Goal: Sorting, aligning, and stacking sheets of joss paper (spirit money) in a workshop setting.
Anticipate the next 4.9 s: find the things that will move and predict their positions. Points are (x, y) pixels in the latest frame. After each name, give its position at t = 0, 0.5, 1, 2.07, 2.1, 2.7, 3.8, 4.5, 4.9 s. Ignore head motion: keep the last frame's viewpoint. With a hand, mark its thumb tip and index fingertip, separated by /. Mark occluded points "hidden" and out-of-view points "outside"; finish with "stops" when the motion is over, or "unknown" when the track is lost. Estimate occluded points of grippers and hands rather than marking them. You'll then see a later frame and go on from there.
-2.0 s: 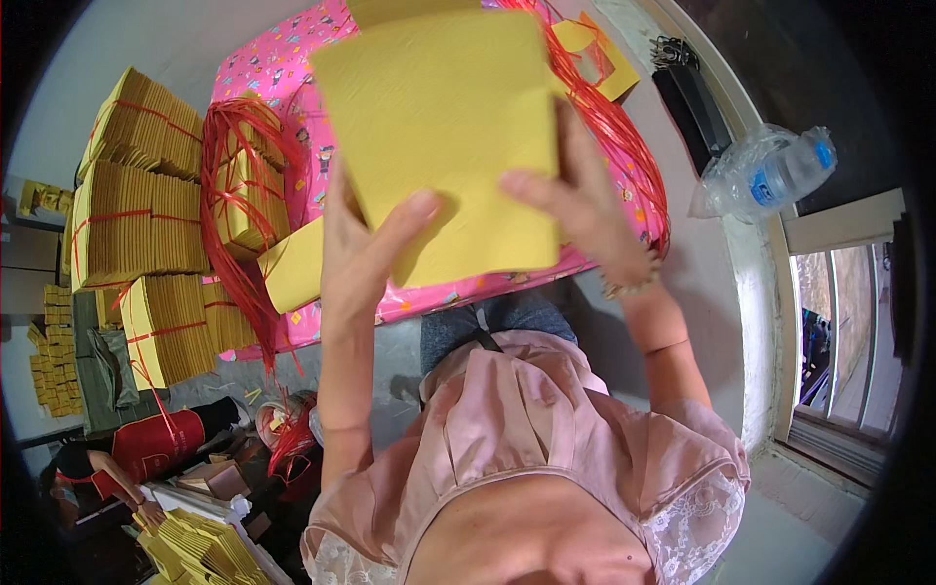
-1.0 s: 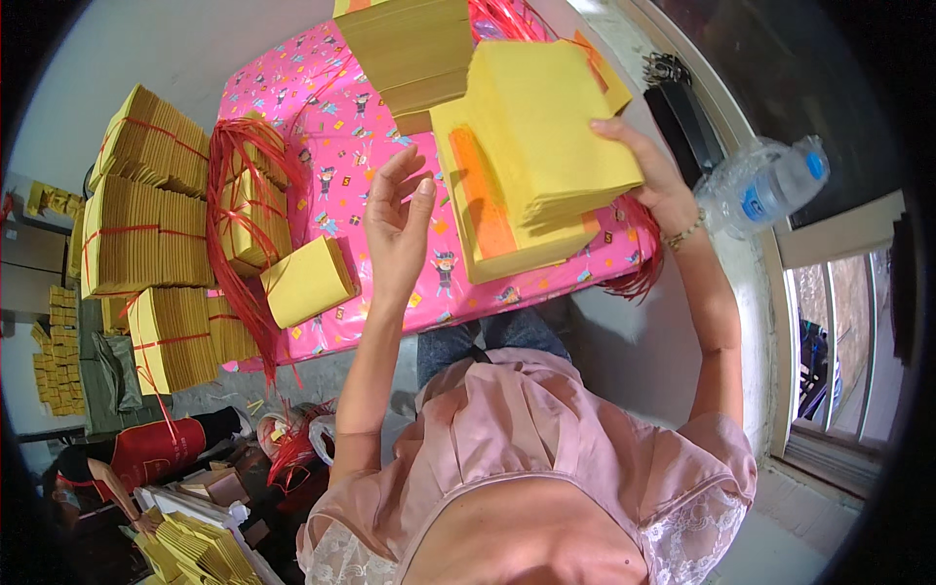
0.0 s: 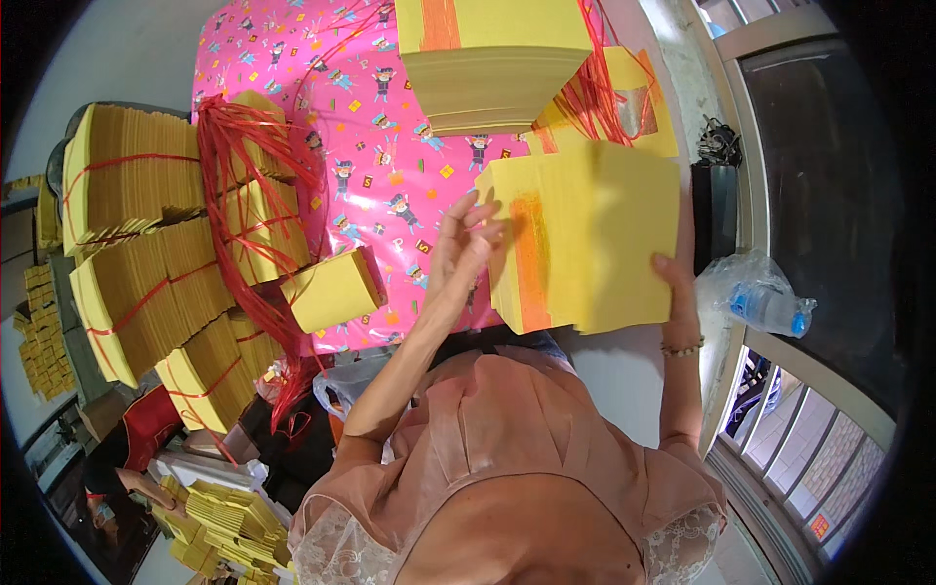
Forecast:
bunch of folded yellow joss paper: (622, 238) (518, 249) (431, 353) (389, 305) (388, 302) (385, 277) (656, 278) (666, 248) (630, 235)
left hand: (483, 233)/(472, 195) (503, 285)/(486, 225) (415, 384)/(392, 319) (354, 345)/(357, 297) (353, 338)/(355, 291) (346, 331)/(360, 279) (658, 269)/(644, 224) (629, 253)/(601, 181) (457, 229)/(446, 205)
right hand: (652, 258)/(640, 223) (557, 303)/(591, 201) (503, 410)/(507, 287) (582, 304)/(571, 295) (584, 301)/(572, 294) (608, 258)/(589, 257) (711, 285)/(680, 239) (693, 265)/(673, 245) (653, 241)/(633, 231)

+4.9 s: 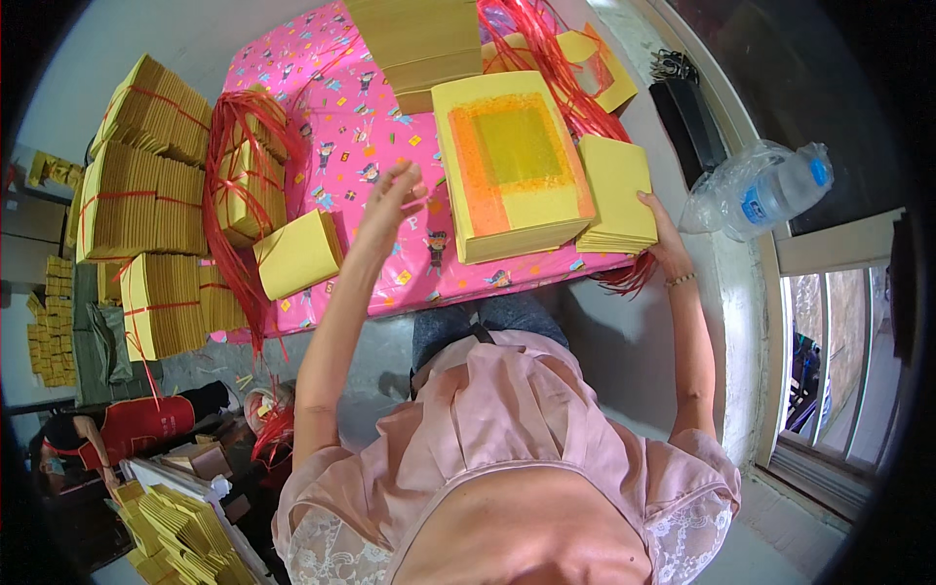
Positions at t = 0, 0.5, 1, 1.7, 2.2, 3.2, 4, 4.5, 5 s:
thick stack of gold-foil joss paper: (512, 161) (512, 161) (511, 159) (451, 175) (402, 182) (357, 189) stops
left hand: (413, 167)/(411, 164) (437, 179)/(457, 202) (449, 174)/(471, 207) (397, 197)/(430, 207) (341, 209)/(378, 211) (283, 223)/(317, 212) (511, 223)/(509, 194) (551, 184)/(560, 184) (554, 166)/(565, 182)
right hand: (641, 191)/(622, 193) (629, 190)/(642, 182) (556, 127)/(545, 134) (490, 145)/(484, 151) (455, 154)/(431, 168) (412, 167)/(387, 187) (642, 237)/(656, 199) (631, 240)/(640, 210) (634, 241)/(641, 215)

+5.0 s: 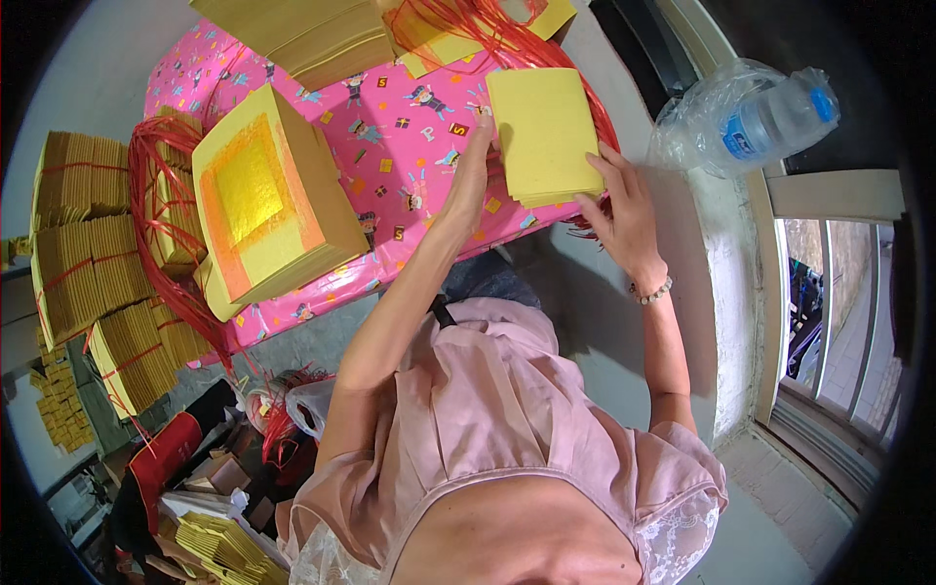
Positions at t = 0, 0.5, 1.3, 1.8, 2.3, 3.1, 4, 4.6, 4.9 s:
bunch of folded yellow joss paper: (544, 135) (528, 134) (539, 141) (536, 138) (542, 141) (510, 113) (504, 172) stops
left hand: (481, 116)/(504, 128) (498, 127)/(508, 134) (497, 135)/(506, 134) (496, 134)/(505, 129) (534, 135)/(531, 140) (465, 182)/(472, 170) (462, 208)/(445, 144) (461, 199)/(423, 136) (465, 197)/(432, 141)
right hand: (593, 190)/(598, 158) (568, 191)/(583, 152) (580, 184)/(601, 154) (552, 179)/(594, 144) (566, 159)/(576, 143) (521, 149)/(541, 123) (529, 227)/(555, 146) (506, 234)/(538, 174) (502, 227)/(523, 177)

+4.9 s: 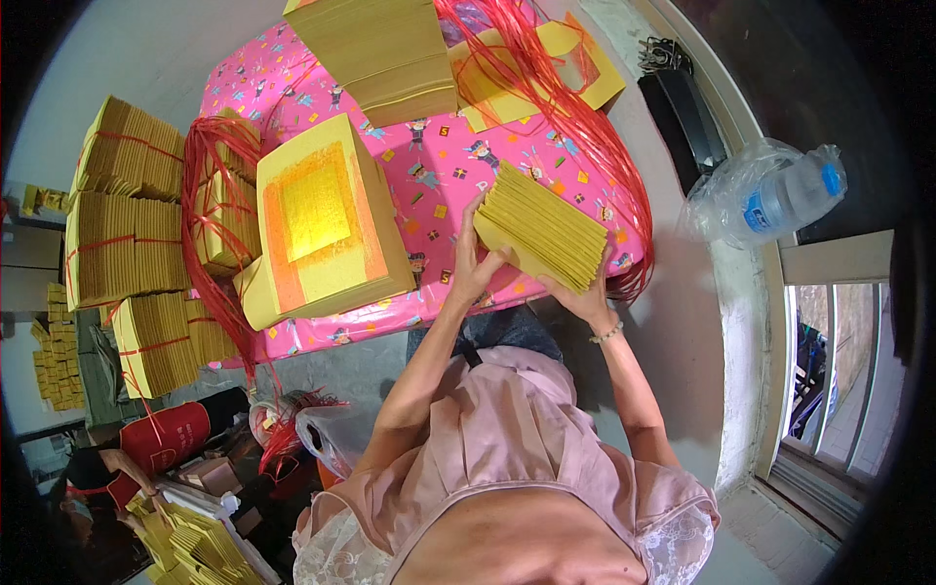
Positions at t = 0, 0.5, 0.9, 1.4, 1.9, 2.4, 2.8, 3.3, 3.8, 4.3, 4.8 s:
bunch of folded yellow joss paper: (540, 228) (535, 233) (488, 230) (472, 233) (472, 245) (470, 241) (464, 250) (472, 243) (480, 241) (494, 238) (500, 240)
folded yellow joss paper packet: hidden hidden hidden (543, 210) (566, 224) (541, 248) (597, 208) (613, 213) stops
left hand: (510, 250)/(484, 195) (488, 243)/(452, 201) (437, 230)/(474, 207) (436, 234)/(466, 215) (445, 239)/(478, 219) (459, 227)/(494, 207) (473, 226)/(506, 206) (467, 223)/(500, 203) unknown
right hand: (538, 282)/(561, 237) (539, 275)/(580, 234) (491, 285)/(551, 243) (539, 274)/(551, 232) (556, 260)/(558, 234) (538, 297)/(545, 264) (621, 232)/(609, 219) (600, 244)/(637, 224) (540, 284)/(559, 236) (547, 284)/(572, 234) (557, 275)/(585, 228)

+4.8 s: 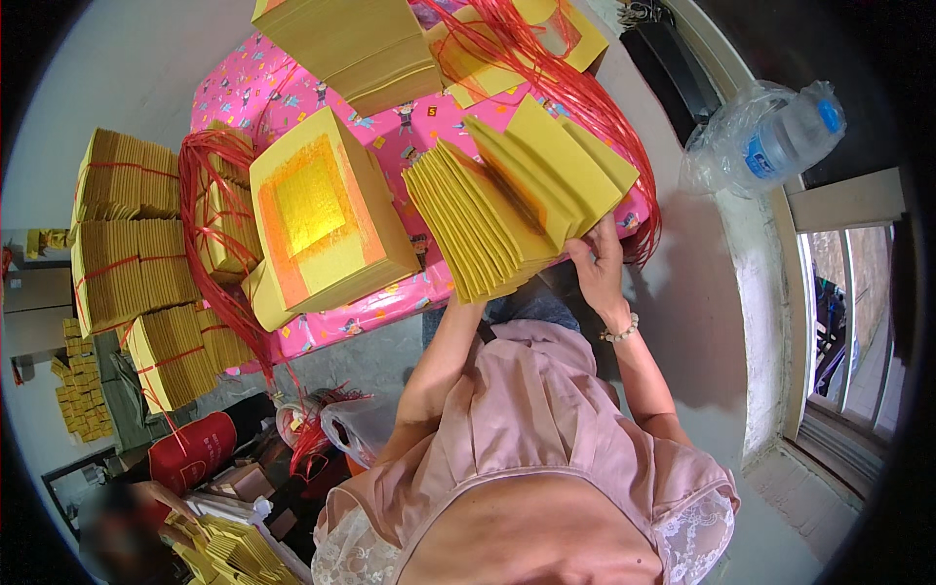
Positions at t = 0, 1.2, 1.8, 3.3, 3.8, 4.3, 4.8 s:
bunch of folded yellow joss paper: (500, 212) (496, 209) (479, 224) (316, 377) (254, 396) (280, 372) (291, 351)
folded yellow joss paper packet: hidden hidden (593, 157) (567, 165) stops
right hand: (562, 241)/(586, 191) (559, 250)/(555, 223) (627, 187)/(621, 176) (302, 339)/(281, 293) (265, 399)/(254, 348) (269, 349)/(292, 323) (252, 289)/(267, 273)

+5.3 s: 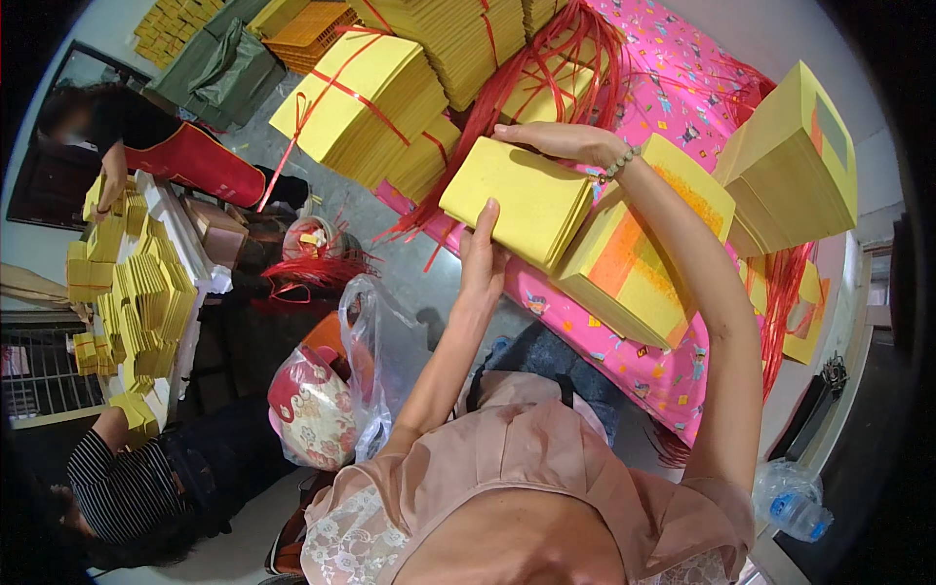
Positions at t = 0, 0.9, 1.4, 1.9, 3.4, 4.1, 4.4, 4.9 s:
bunch of folded yellow joss paper: (516, 202) (521, 197) (534, 191) stops
left hand: (490, 202)/(496, 195) (522, 187)/(492, 199) (531, 178)/(477, 212) (513, 220)/(495, 223) (548, 271)/(560, 263) (573, 292)/(567, 260) (601, 301)/(614, 262) (601, 288)/(611, 249)
right hand: (493, 134)/(493, 160) (564, 210)/(568, 190) (667, 269)/(666, 242) (707, 304)/(686, 277) (681, 303)/(668, 281) (708, 327)/(715, 305) (669, 335)/(685, 311) (681, 321)/(684, 315)

